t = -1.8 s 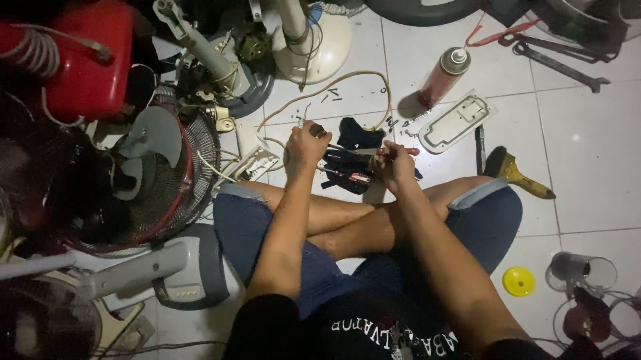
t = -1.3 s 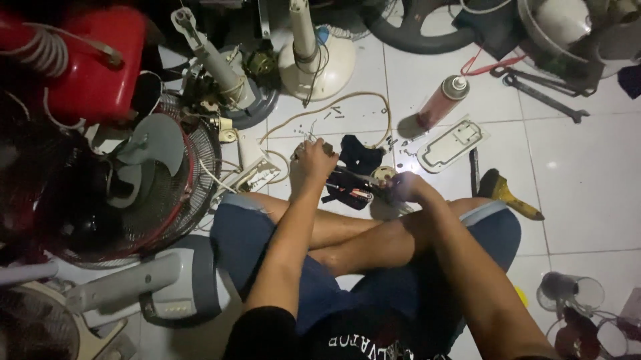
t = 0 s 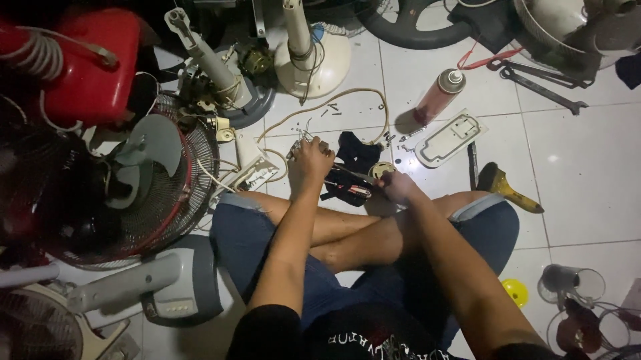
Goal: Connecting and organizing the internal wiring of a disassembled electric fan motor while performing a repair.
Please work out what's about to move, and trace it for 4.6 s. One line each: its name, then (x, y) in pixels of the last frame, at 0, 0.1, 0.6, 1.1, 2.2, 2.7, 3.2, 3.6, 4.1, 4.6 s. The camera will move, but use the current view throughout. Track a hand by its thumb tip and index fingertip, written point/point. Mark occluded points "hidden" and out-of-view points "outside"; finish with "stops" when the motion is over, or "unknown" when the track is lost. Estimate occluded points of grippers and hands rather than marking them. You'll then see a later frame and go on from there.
copper-wound fan motor with shaft: (314, 150) (314, 150) (314, 149) (313, 149) (323, 149) (324, 149) (306, 157) (301, 155) (304, 152) (310, 151)
round metal motor end cover: (382, 173) (382, 173) (382, 173) (382, 173) (382, 173) (382, 173) (382, 173) (382, 173) (370, 170) (376, 151)
red-handled knife: (369, 179) (368, 179) (370, 180) (370, 179) (372, 176) (377, 180) (395, 161) hidden hidden hidden
left hand: (332, 154)/(319, 143) (334, 154)/(319, 141) (332, 153)/(318, 141) (331, 152)/(318, 140) (343, 151)/(329, 138) (346, 154)/(333, 141) (316, 147)/(305, 145) (301, 136)/(292, 144) (305, 134)/(297, 142) (311, 136)/(302, 143)
right hand: (378, 184)/(380, 184) (381, 187)/(381, 184) (381, 187)/(381, 183) (384, 190)/(381, 184) (377, 192)/(383, 188) (387, 192)/(392, 188) (397, 172)/(405, 166) (402, 160)/(409, 164) (383, 186)/(380, 161) (379, 172)/(397, 144)

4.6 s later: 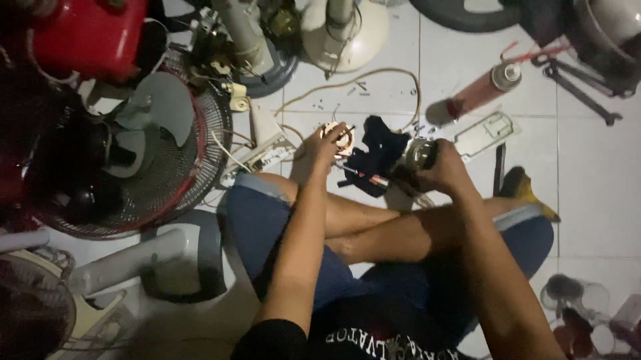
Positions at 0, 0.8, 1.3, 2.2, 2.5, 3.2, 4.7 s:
copper-wound fan motor with shaft: (338, 138) (351, 138) (348, 136) (345, 137) (348, 139) (350, 141) (342, 141)
round metal motor end cover: (422, 155) (380, 127) (374, 129) (376, 127) (422, 131) (401, 147) (413, 188)
left hand: (343, 123)/(328, 127) (348, 123)/(345, 127) (353, 119)/(346, 124) (346, 117)/(343, 121) (344, 117)/(341, 125) (361, 120)/(336, 127) (349, 123)/(330, 126)
right hand: (415, 175)/(437, 147) (365, 154)/(394, 115) (360, 158)/(389, 120) (365, 147)/(378, 108) (407, 149)/(433, 115) (395, 161)/(412, 131) (443, 164)/(442, 160)

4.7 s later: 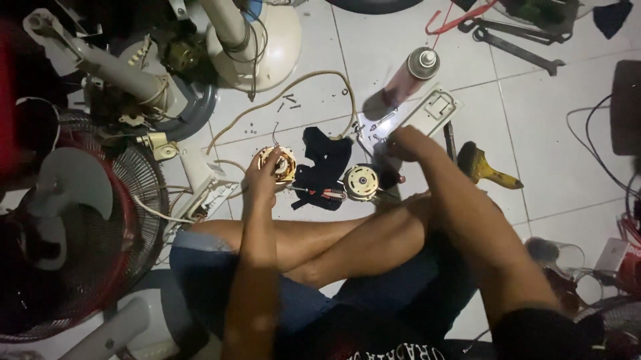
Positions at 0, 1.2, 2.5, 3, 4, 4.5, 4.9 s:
copper-wound fan motor with shaft: (277, 165) (271, 165) (286, 174) (293, 175) (268, 165) stops
left hand: (276, 147)/(261, 152) (273, 148)/(262, 150) (289, 159)/(273, 160) (283, 159)/(290, 160) (246, 146)/(255, 149) (255, 146)/(264, 150) (254, 147)/(263, 153)
right hand: (391, 152)/(391, 146) (381, 146)/(392, 151) (484, 169)/(485, 163) (526, 204)/(530, 189) (558, 195)/(564, 181) (557, 187)/(561, 175) (539, 185)/(539, 176)

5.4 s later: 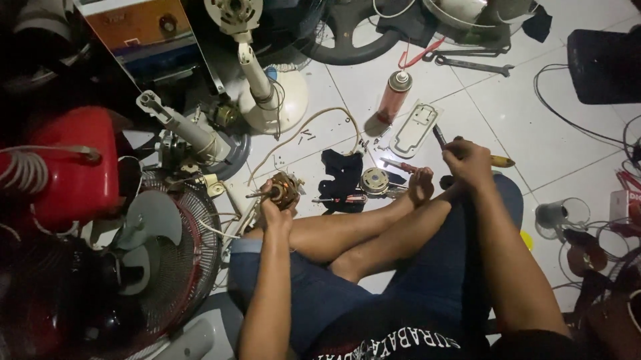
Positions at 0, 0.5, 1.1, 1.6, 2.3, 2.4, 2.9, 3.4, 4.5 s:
copper-wound fan motor with shaft: (282, 190) (273, 197) (275, 197) (278, 196) (293, 188) (291, 189) (279, 199) stops
black cloth rag: (342, 169) (342, 169) (333, 167) (327, 176) (320, 180) stops
left hand: (267, 177)/(277, 182) (258, 187)/(267, 190) (261, 188)/(264, 184) (261, 189)/(263, 183) (281, 173)/(283, 177) (277, 175)/(280, 180) (262, 191)/(265, 189) stops
right hand: (445, 154)/(445, 148) (352, 170)/(353, 166) (343, 177)/(344, 171) (338, 185)/(333, 182) (322, 199)/(304, 176) (323, 199)/(303, 181) (338, 187)/(332, 174) (347, 186)/(344, 179) (372, 142)/(368, 136)

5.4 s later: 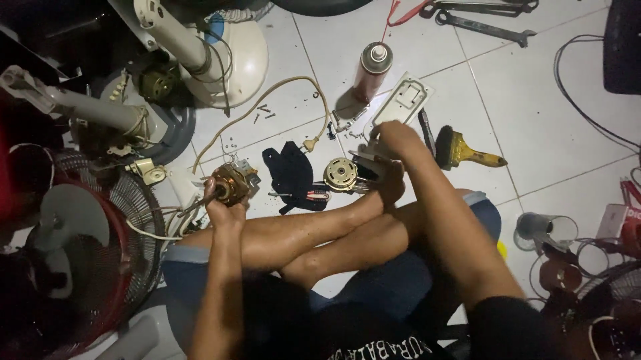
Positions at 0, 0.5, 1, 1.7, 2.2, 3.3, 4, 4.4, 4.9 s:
round metal motor end cover: (340, 174) (332, 179) (369, 142) (407, 129) (386, 149) (397, 143) stops
black cloth rag: (288, 168) (288, 168) (288, 168) (288, 168) (288, 168) (288, 168) (287, 170) (295, 158) (300, 158)
right hand: (379, 149)/(373, 141) (336, 195)/(326, 161) (361, 167)/(363, 127) (396, 156)/(407, 116) (390, 172)/(377, 143) (368, 165)/(359, 143) (297, 192)/(291, 184) (300, 197)/(298, 168) (315, 184)/(312, 172)

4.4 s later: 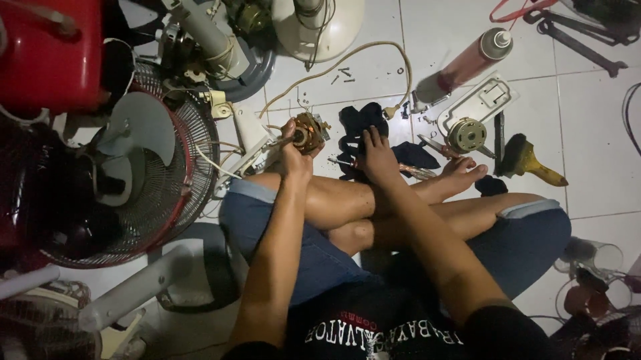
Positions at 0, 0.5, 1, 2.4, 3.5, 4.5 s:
copper-wound fan motor with shaft: (306, 133) (306, 131) (308, 127) (321, 137) (314, 132) (316, 131)
black cloth rag: (362, 123) (365, 126) (365, 126) (365, 126) (382, 132) (357, 95)
left hand: (290, 120)/(296, 119) (290, 115)/(295, 115) (293, 110)/(300, 111) (310, 117)/(317, 124) (301, 113)/(306, 115) (301, 117)/(303, 116)
right hand: (360, 162)/(366, 133) (381, 152)/(380, 140) (438, 158)/(433, 150) (504, 169)/(501, 158) (410, 126)/(411, 123) (376, 108)/(380, 97)

